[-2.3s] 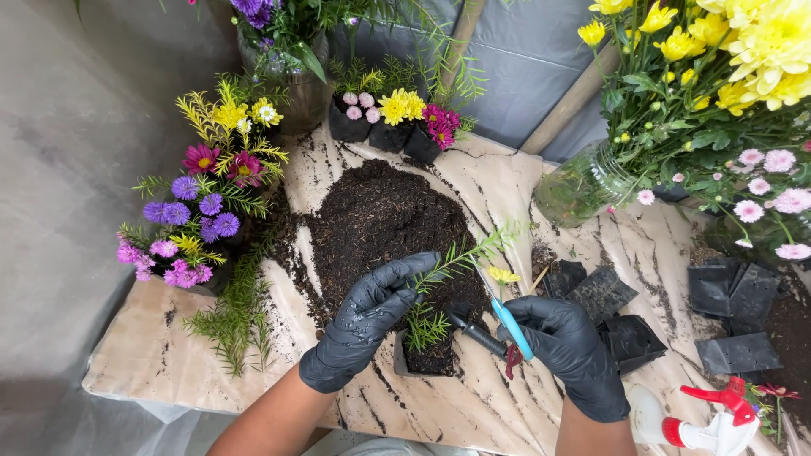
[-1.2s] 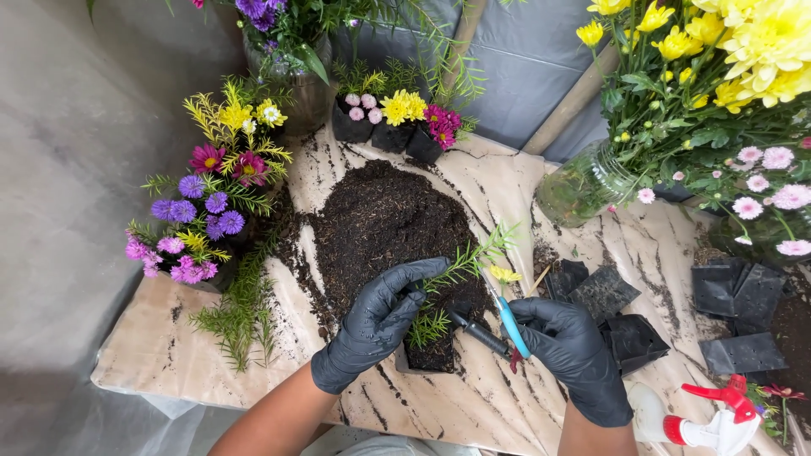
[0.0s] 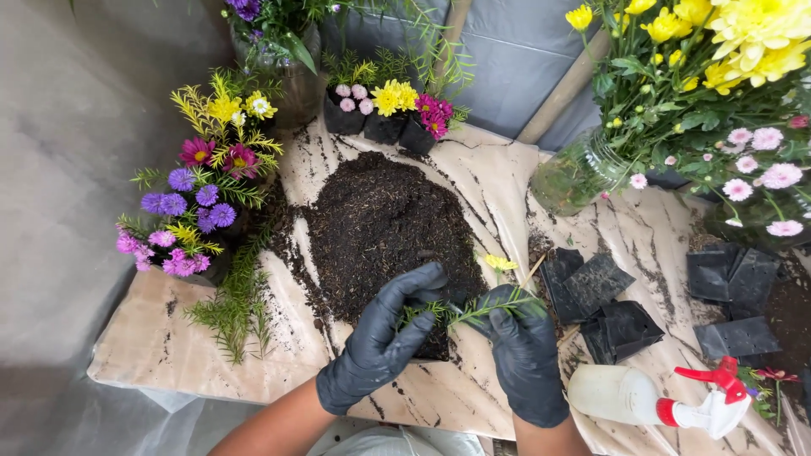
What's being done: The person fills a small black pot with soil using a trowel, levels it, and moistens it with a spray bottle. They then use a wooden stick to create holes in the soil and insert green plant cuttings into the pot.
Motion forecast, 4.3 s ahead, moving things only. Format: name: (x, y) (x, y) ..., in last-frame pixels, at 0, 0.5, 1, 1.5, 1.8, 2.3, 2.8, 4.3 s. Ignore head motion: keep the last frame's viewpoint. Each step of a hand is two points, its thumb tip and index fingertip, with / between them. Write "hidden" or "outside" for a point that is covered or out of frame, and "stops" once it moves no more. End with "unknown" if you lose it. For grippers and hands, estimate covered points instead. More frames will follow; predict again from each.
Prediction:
long green plant cutting: (488, 309) (489, 310) (483, 313) (484, 316) (481, 314) (511, 329) (460, 341) (450, 340)
left hand: (435, 318)/(435, 270) (435, 330)/(445, 311) (436, 342)/(448, 309) (432, 346)/(443, 305) (430, 348)/(441, 305) (365, 305)/(368, 271) (419, 327)/(424, 266) (396, 326)/(400, 276)
right hand: (493, 312)/(490, 311) (495, 316)/(490, 302) (484, 323)/(481, 309) (476, 323)/(472, 307) (482, 319)/(479, 310) (497, 335)/(502, 322) (445, 344)/(450, 335) (435, 342)/(440, 333)

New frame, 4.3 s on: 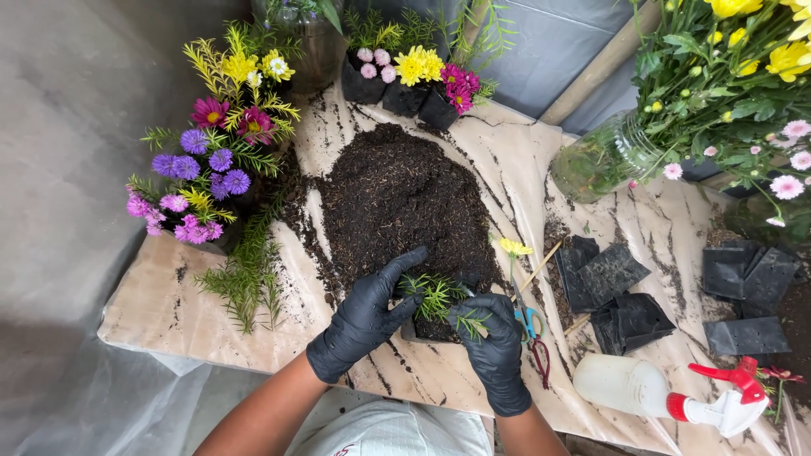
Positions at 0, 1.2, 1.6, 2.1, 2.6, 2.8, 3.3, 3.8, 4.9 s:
long green plant cutting: (468, 323) (458, 321) (459, 329) (448, 312) (441, 306) stops
left hand: (413, 305)/(421, 254) (414, 307)/(422, 257) (414, 306)/(421, 255) (413, 310)/(423, 258) (418, 309)/(426, 259) (421, 302)/(424, 256) (423, 302)/(425, 256) (386, 321)/(385, 273) (379, 309)/(387, 282)
right hand: (449, 323)/(455, 314) (454, 325)/(446, 308) (445, 328)/(449, 314) (449, 320)/(448, 301) (444, 318)/(442, 299) (435, 315)/(443, 298) (429, 317)/(438, 307) (517, 314)/(513, 296) (467, 298)/(460, 290)

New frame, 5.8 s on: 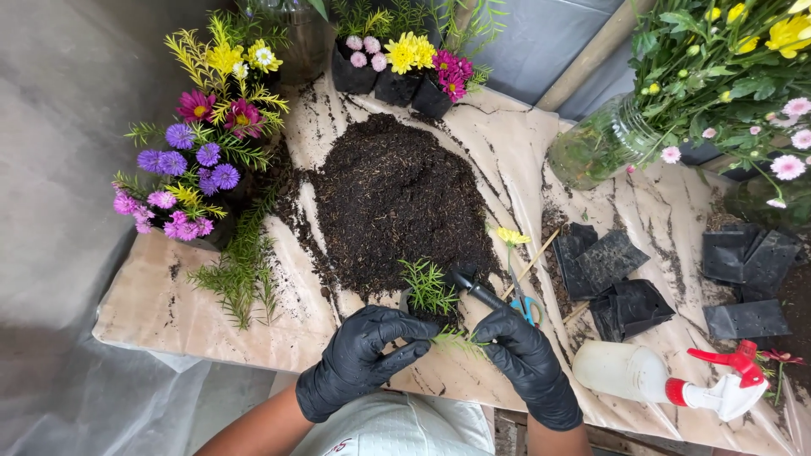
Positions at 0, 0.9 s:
right hand: (485, 345)/(482, 342) (465, 349)/(465, 341)

